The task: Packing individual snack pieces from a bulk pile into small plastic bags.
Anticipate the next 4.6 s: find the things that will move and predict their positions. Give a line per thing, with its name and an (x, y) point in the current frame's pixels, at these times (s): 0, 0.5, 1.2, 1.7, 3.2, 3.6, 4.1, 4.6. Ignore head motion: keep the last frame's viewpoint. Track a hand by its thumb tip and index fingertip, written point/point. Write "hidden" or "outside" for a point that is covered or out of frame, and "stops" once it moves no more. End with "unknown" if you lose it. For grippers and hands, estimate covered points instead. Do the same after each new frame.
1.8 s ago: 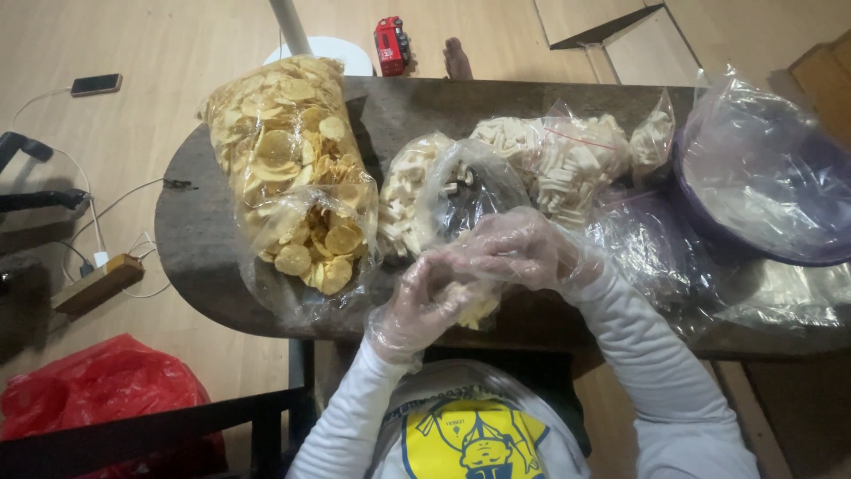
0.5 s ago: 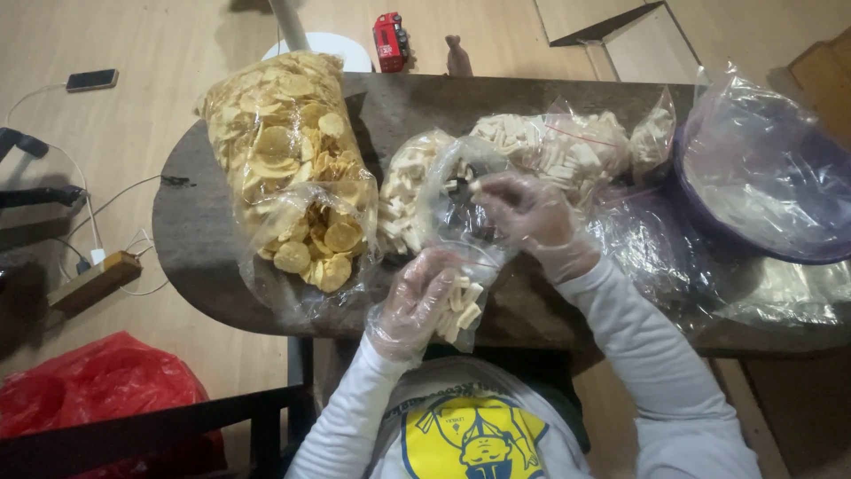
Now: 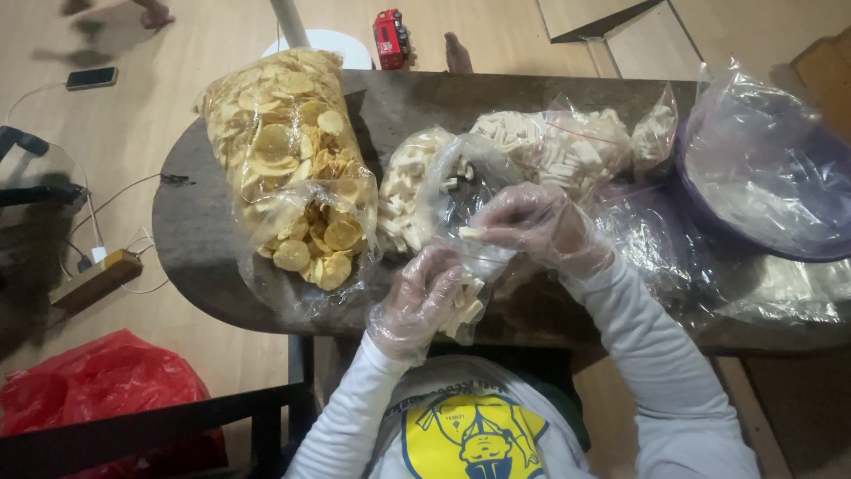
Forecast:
white snack stick: (471, 233) (482, 248) hidden hidden hidden hidden hidden hidden
left hand: (472, 274)/(469, 252) (469, 275)/(469, 256) (458, 270)/(463, 253) (450, 252)/(458, 239) (449, 260)/(466, 243) (456, 266)/(460, 240) (438, 263)/(446, 240) (467, 264)/(472, 259)
right hand: (481, 235)/(479, 232) (474, 236)/(477, 220) (502, 192)/(485, 167) (476, 220)/(469, 209) (486, 228)/(489, 233) (478, 265)/(460, 248) (475, 274)/(464, 272) (480, 254)/(461, 247)

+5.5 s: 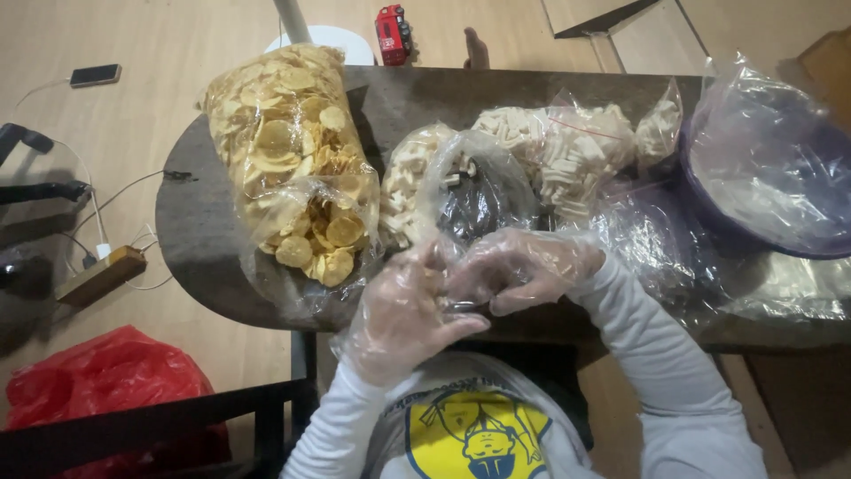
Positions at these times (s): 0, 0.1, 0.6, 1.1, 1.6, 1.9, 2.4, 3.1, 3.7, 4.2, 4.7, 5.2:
small clear zip bag of white snack sticks: (449, 295) (447, 296) (431, 291) (437, 291) (436, 289) (440, 289) (436, 290) (438, 290) (434, 289) (432, 267) (439, 263) (442, 259)
left hand: (496, 319)/(445, 255) (501, 316)/(446, 258) (467, 291)/(434, 255) (490, 295)/(461, 254) (480, 281)/(449, 248) (480, 276)/(450, 257) (471, 262)/(446, 259) (485, 281)/(452, 257) (478, 279)/(440, 237) (459, 255)/(435, 229) (461, 262)/(446, 235) (465, 261)/(446, 239)
right hand: (492, 306)/(460, 303) (485, 302)/(463, 309) (461, 218)/(464, 208) (439, 243)/(432, 212) (446, 236)/(421, 202) (439, 260)/(409, 251) (434, 253)/(443, 207) (438, 260)/(425, 224) (466, 224)/(457, 221) (483, 222)/(476, 207) (459, 266)/(454, 247) (471, 227)/(456, 219)

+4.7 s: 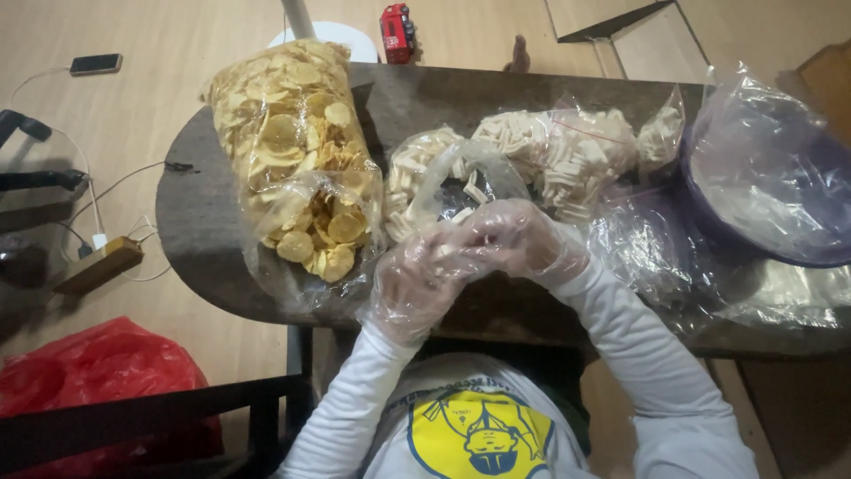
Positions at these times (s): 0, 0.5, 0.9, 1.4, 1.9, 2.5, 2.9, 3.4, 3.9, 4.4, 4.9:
small clear zip bag of white snack sticks: (441, 263) (445, 260) (444, 254) (439, 260) (443, 274) (435, 277) (419, 256) (423, 254) (428, 253) stops
left hand: (464, 263)/(450, 236) (468, 262)/(450, 240) (469, 244)/(441, 220) (455, 264)/(427, 232) (459, 277)/(444, 253) (454, 278)/(440, 251) (442, 257)/(430, 230) (442, 259)/(431, 240) (450, 251)/(435, 238) (446, 251)/(439, 232) (449, 259)/(436, 234)
right hand: (462, 267)/(457, 248) (474, 229)/(460, 220) (474, 222)/(454, 217) (467, 239)/(448, 228) (465, 256)/(463, 241) (464, 232)/(459, 209) (462, 215)/(448, 197) (453, 225)/(450, 211) (460, 239)/(453, 211) (459, 240)/(456, 220) (464, 229)/(470, 213)

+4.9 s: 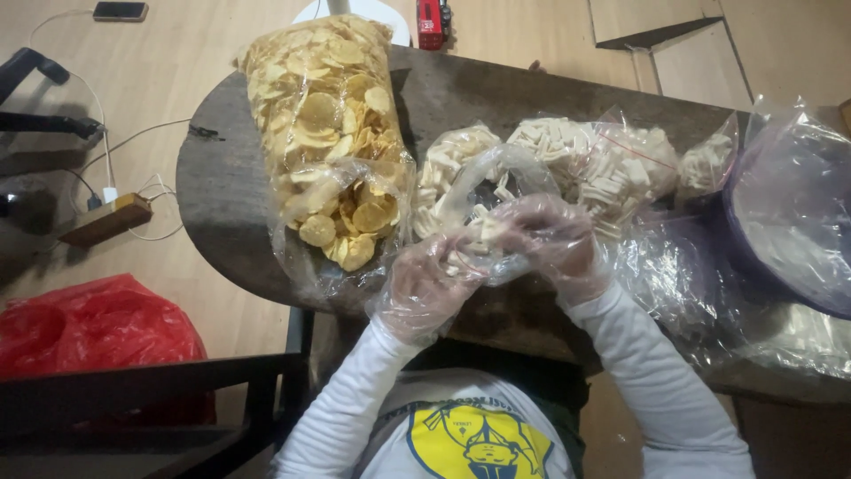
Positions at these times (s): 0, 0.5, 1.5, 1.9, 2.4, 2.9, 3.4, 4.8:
left hand: (479, 269)/(469, 242) (487, 269)/(468, 234) (493, 272)/(468, 231) (496, 278)/(465, 223) (491, 274)/(464, 224) (494, 282)/(465, 250) (487, 274)/(432, 229) (498, 276)/(477, 243)
right hand: (497, 240)/(506, 224) (507, 244)/(502, 242) (496, 273)/(495, 269) (521, 246)/(519, 246) (484, 273)/(490, 247) (491, 266)/(479, 253) (516, 208)/(514, 200) (475, 265)/(480, 263)

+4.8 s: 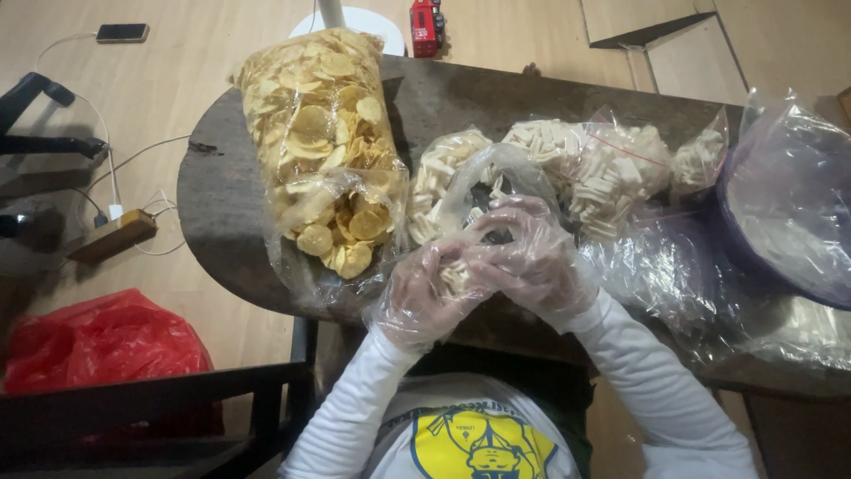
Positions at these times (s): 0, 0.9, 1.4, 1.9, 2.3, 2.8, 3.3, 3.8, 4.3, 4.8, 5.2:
left hand: (490, 278)/(468, 246) (486, 281)/(457, 248) (482, 273)/(461, 242) (473, 271)/(452, 245) (486, 279)/(466, 231) (477, 270)/(461, 226) (477, 280)/(462, 223) (490, 273)/(452, 225) (493, 274)/(451, 231) (485, 275)/(455, 228) (485, 280)/(447, 227)
right hand: (467, 267)/(472, 266) (492, 214)/(500, 196) (489, 252)/(483, 251) (479, 279)/(484, 247) (494, 262)/(496, 256) (519, 232)/(510, 225) (485, 260)/(480, 233) (515, 220)/(516, 201) (502, 246)/(496, 245) (510, 271)/(487, 249) (492, 284)/(484, 261)

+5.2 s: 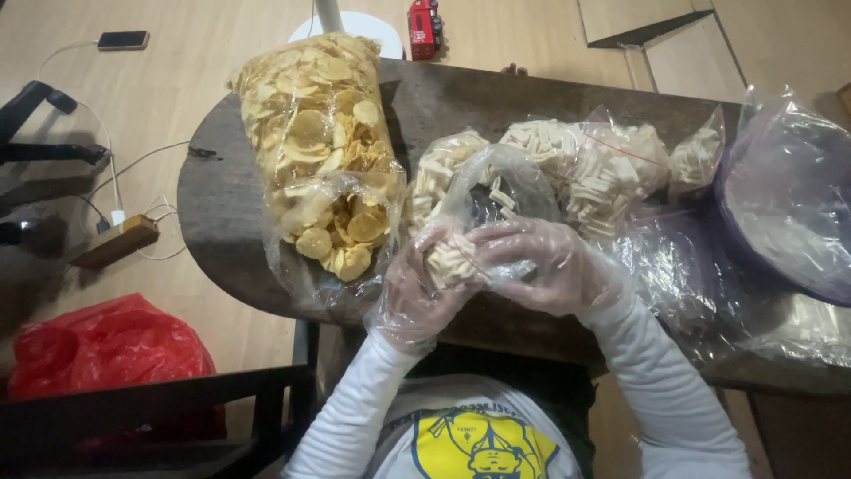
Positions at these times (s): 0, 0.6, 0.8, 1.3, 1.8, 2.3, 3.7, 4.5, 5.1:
small clear zip bag of white snack sticks: (452, 262) (475, 286) (482, 293) (472, 287) (475, 286) (476, 284) (474, 285) (469, 292) (475, 300)
left hand: (482, 280)/(444, 228) (506, 314)/(471, 250) (483, 297)/(460, 259) (484, 301)/(480, 261) (482, 301)/(480, 262) (509, 305)/(481, 255) (476, 310)/(481, 265) (475, 317)/(483, 259) (492, 311)/(477, 279)
right hand: (488, 284)/(481, 261) (524, 277)/(511, 264) (525, 283)/(504, 276) (523, 274)/(503, 271) (523, 270)/(505, 268) (529, 260)/(512, 258) (499, 252)/(507, 255) (501, 294)/(488, 289) (525, 200)/(518, 204)

